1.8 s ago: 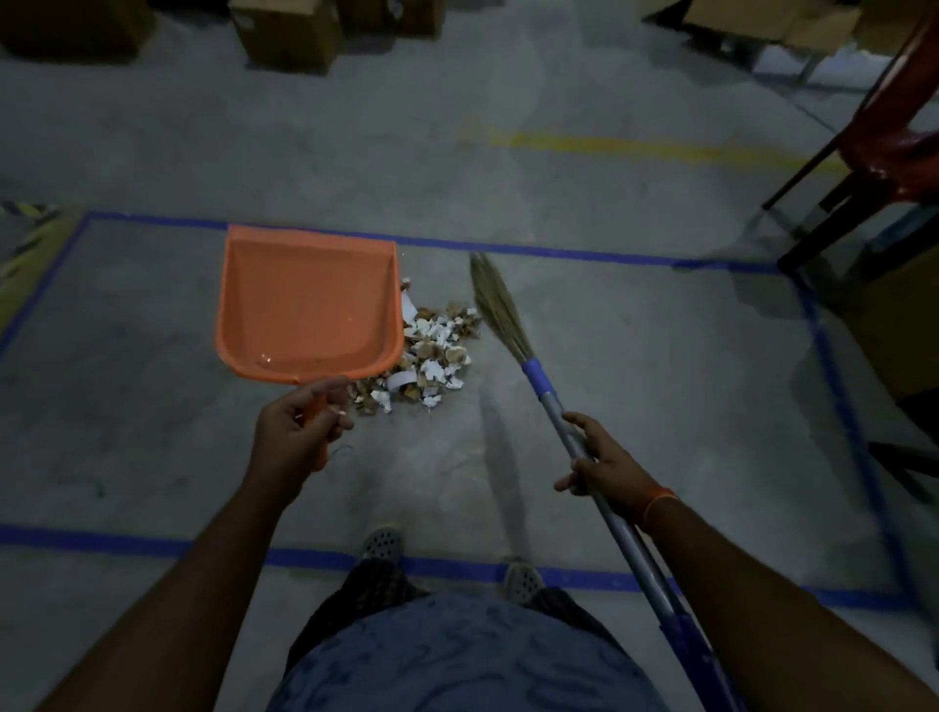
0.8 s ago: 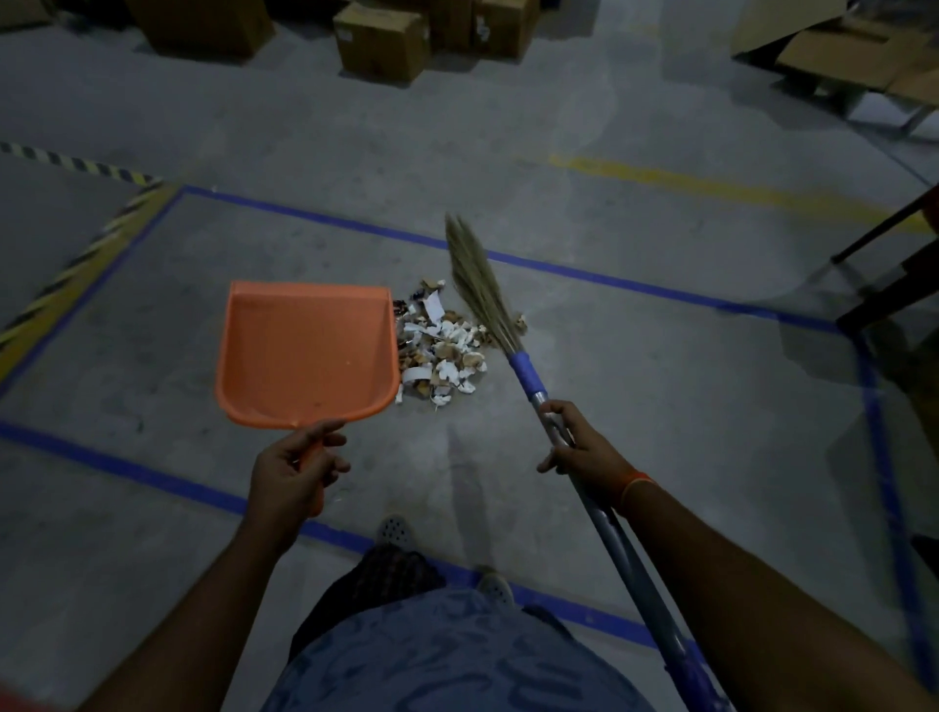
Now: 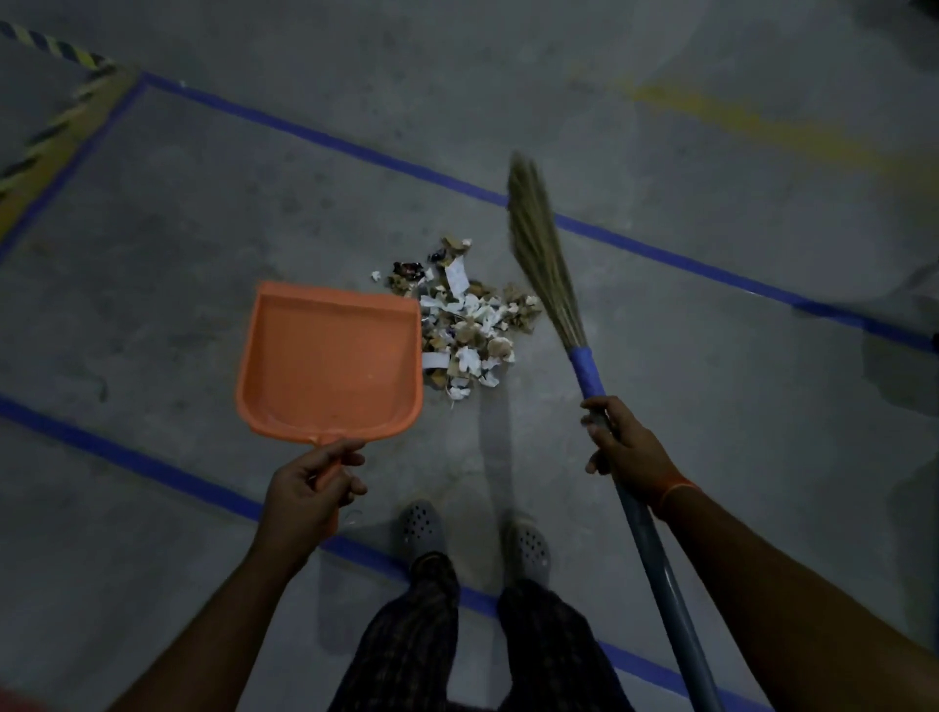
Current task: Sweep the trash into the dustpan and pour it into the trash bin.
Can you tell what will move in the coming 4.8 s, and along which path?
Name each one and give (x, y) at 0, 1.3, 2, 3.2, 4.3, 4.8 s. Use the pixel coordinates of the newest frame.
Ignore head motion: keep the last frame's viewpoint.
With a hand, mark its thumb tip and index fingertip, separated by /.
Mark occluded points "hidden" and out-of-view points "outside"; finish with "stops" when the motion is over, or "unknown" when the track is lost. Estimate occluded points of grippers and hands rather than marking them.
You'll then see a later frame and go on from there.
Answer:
orange plastic dustpan: (332, 367) (429, 376) (418, 406) (421, 433) (426, 419) (429, 423)
grass broom with blue and grey handle: (590, 385) (565, 374) (602, 406) (591, 403) (564, 427) (570, 425)
pile of paper and cardboard scraps: (458, 320) (458, 320) (458, 320) (458, 320) (431, 348) (431, 350)
left hand: (344, 476)/(359, 449) (418, 420)/(426, 409) (401, 450)/(411, 440) (406, 482)/(409, 465) (415, 463)/(423, 450) (422, 469)/(425, 449)
right hand: (595, 426)/(584, 403) (572, 388)/(556, 377) (599, 408)/(595, 407) (590, 408)/(584, 408) (567, 438)/(561, 439) (576, 435)/(562, 434)

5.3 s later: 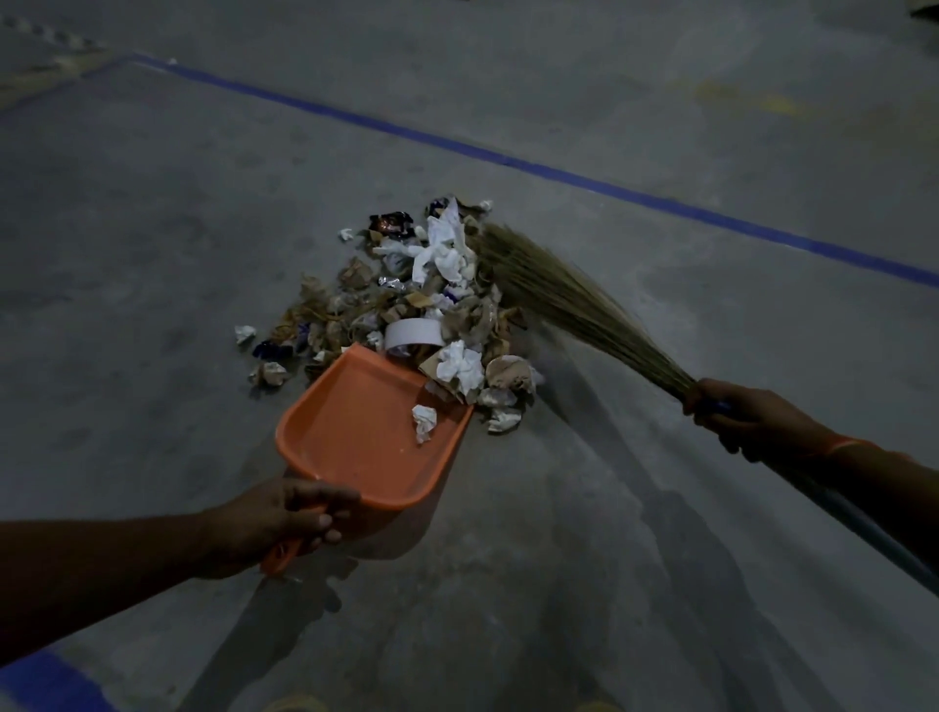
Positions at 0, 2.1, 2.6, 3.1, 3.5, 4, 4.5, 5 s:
orange plastic dustpan: (373, 430) (359, 434) (355, 433) (357, 433) (374, 413) (377, 376) (411, 261) (560, 236)
grass broom with blue and grey handle: (698, 398) hidden hidden (636, 467) (621, 491) (629, 465) (778, 467) outside
pile of paper and cardboard scraps: (403, 311) hidden hidden (382, 346) (363, 330) (348, 290) stops
bunch of scraps with white tape roll: hidden hidden hidden hidden hidden (394, 340) (426, 218) (620, 129)
twisted white paper strip: hidden hidden hidden hidden hidden (348, 233) (369, 36) outside
left hand: (331, 526)/(356, 499) (339, 503)/(369, 479) (341, 502)/(362, 476) (341, 504)/(366, 479) (374, 474)/(390, 446) (371, 443)/(395, 418) (406, 358)/(417, 352) (423, 411)/(509, 384)

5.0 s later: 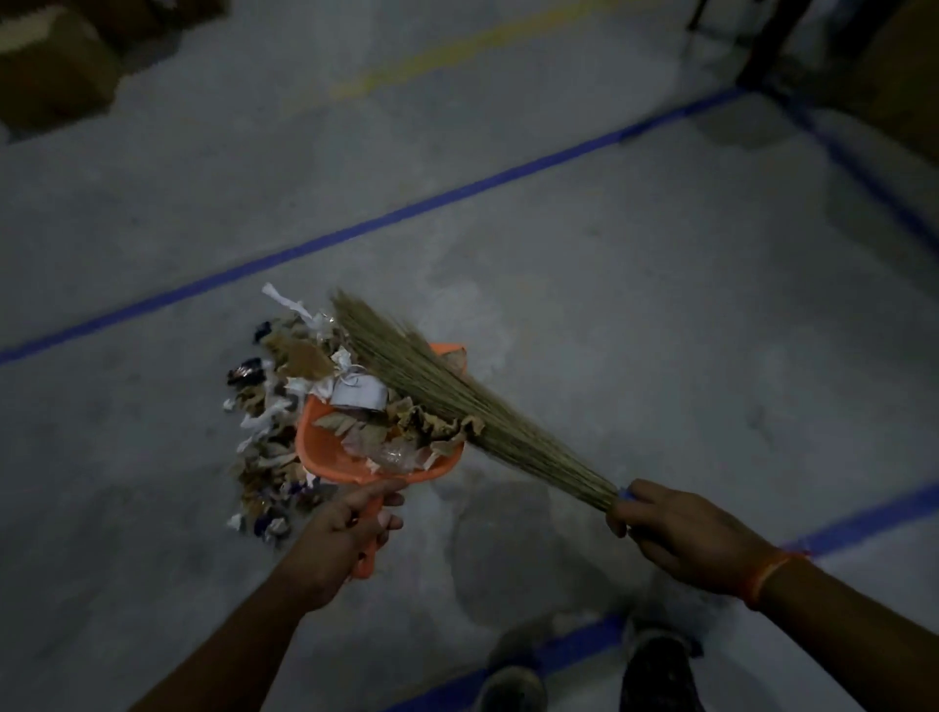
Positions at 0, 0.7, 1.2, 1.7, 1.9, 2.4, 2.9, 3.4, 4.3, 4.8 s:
orange plastic dustpan: (379, 432) (812, 705) outside outside outside outside outside outside outside hidden
grass broom with blue and grey handle: (610, 501) outside outside hidden hidden hidden hidden hidden hidden hidden
bunch of scraps with white tape roll: (370, 402) (650, 488) (924, 687) outside outside outside outside outside outside outside
twisted white paper strip: (289, 304) (756, 420) outside outside outside outside hidden hidden hidden hidden
left hand: (387, 519)/(401, 490) outside outside outside outside outside outside outside outside unknown
right hand: (640, 533)/(621, 532) outside outside unknown

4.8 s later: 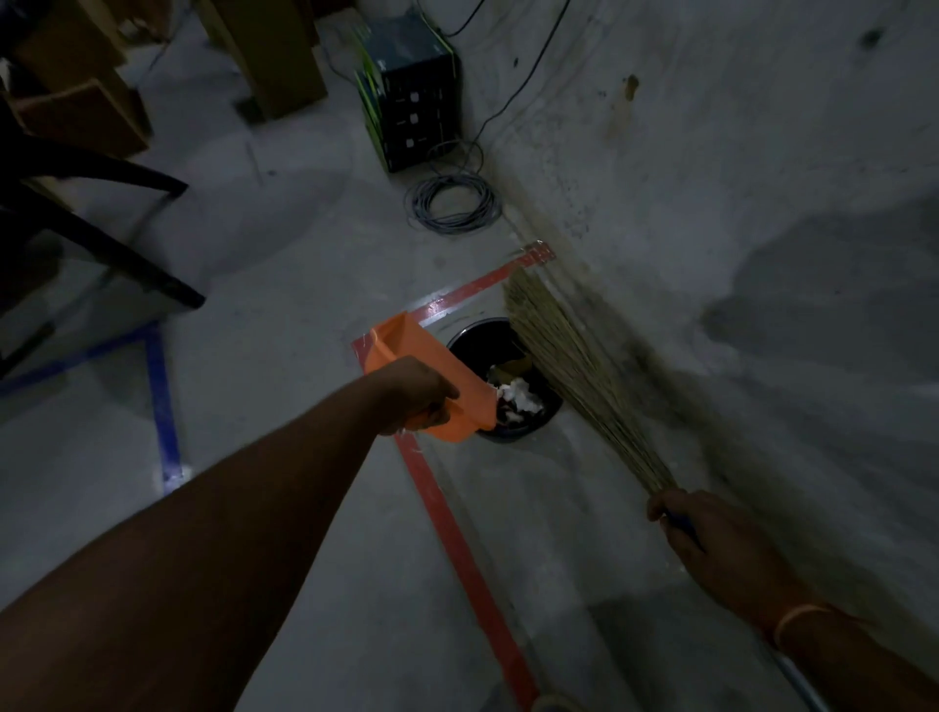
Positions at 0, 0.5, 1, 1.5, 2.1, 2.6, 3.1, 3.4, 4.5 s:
orange plastic dustpan: (431, 377) (255, 419) (235, 462) (250, 453) (254, 484) (206, 477) (181, 501) (166, 490) (165, 439)
grass broom with blue and grey handle: (663, 490) (433, 510) (380, 487) (422, 476) (431, 500) (395, 511) (378, 496) (370, 500) (346, 468)
twisted white paper strip: hidden hidden (310, 393) (310, 393) (290, 425) (259, 428) (299, 398) stops
small white paper wad: (387, 356) (387, 356) (387, 356) (387, 356) (328, 389) (297, 410) stops
left hand: (438, 400)/(447, 400) (244, 477)/(268, 462) (216, 515)/(239, 502) (234, 503)/(254, 493) (248, 538)/(267, 521) (200, 535)/(220, 517) (176, 559)/(196, 541) (158, 551)/(181, 533) (153, 501)/(175, 483)
right hand: (666, 526)/(652, 522) (433, 546)/(419, 540) (357, 493)/(376, 497) (420, 492)/(419, 487) (437, 519)/(428, 519) (401, 535)/(388, 535) (380, 518)/(369, 515) (371, 522)/(362, 517) (346, 488)/(332, 487)

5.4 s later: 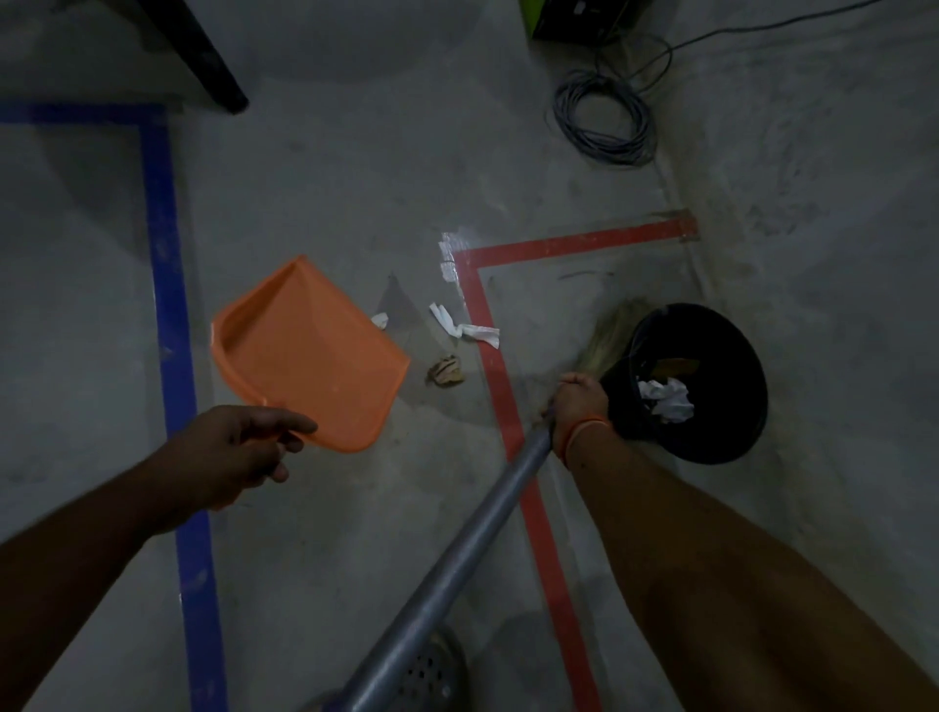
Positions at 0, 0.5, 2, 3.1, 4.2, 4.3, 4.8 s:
orange plastic dustpan: (308, 355) (293, 383) (200, 676) outside outside outside outside
grass broom with blue and grey handle: (565, 408) (534, 459) (534, 546) (378, 583) outside outside outside
twisted white paper strip: (464, 327) (464, 327) (464, 327) (109, 492) outside outside outside
small white paper wad: (380, 320) (380, 320) (380, 320) (98, 499) hidden hidden hidden
crumpled brown paper scrap: (445, 371) (445, 371) (445, 371) (210, 529) outside stops
small brown paper scrap: (625, 321) (625, 321) (625, 321) (95, 464) outside stops
left hand: (270, 449)/(308, 432) (255, 484)/(294, 464) outside outside outside outside outside
right hand: (560, 387)/(554, 378) (528, 476)/(521, 465) (543, 569)/(531, 578) (390, 602)/(382, 607) outside outside outside

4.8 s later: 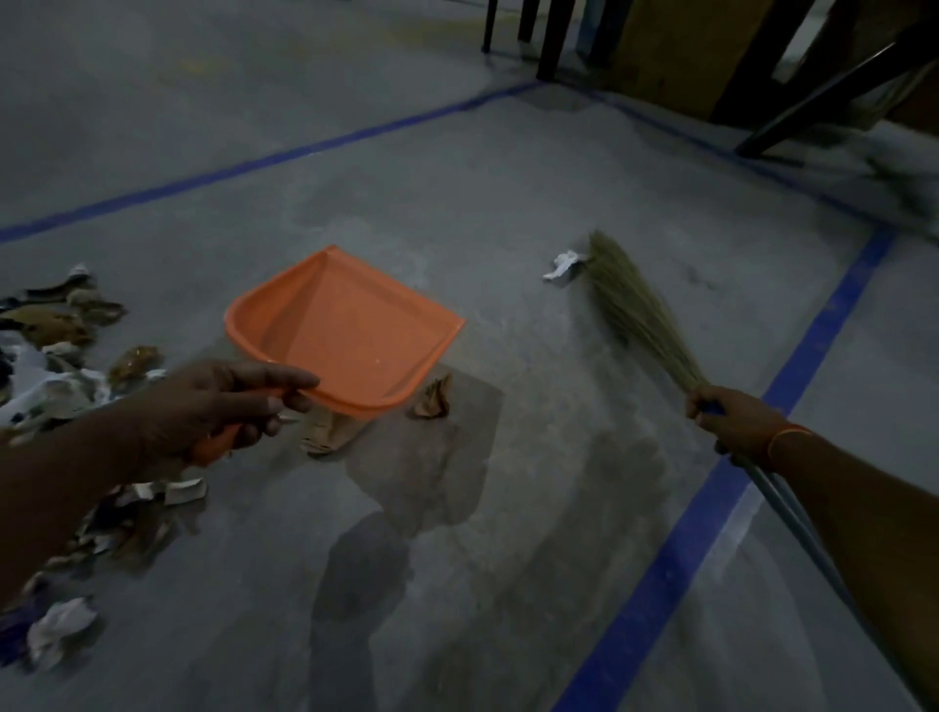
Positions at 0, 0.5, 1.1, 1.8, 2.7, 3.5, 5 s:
orange plastic dustpan: (345, 332) (318, 369) (252, 387) (201, 398) outside outside outside
grass broom with blue and grey handle: (701, 396) (638, 433) (646, 403) (599, 422) (394, 481) (381, 563) (351, 632)
pile of paper and cardboard scraps: (66, 389) (66, 389) (66, 389) (66, 389) (66, 389) (36, 477) outside
twisted white paper strip: (563, 266) (437, 313) (376, 330) (376, 330) hidden hidden hidden
crumpled brown paper scrap: (431, 398) (431, 398) (431, 398) (431, 398) (431, 398) (286, 458) hidden
small brown paper scrap: (601, 235) (601, 235) (535, 267) (465, 301) hidden hidden hidden
left hand: (287, 405)/(310, 380) (233, 451)/(274, 427) (164, 481)/(212, 449) (145, 518)/(180, 475) outside outside outside
right hand: (702, 415)/(695, 420) (652, 457)/(644, 467) (653, 426)/(642, 432) (614, 448)/(600, 449) (415, 516)/(399, 535) (403, 593)/(389, 607) (382, 668)/(372, 689)

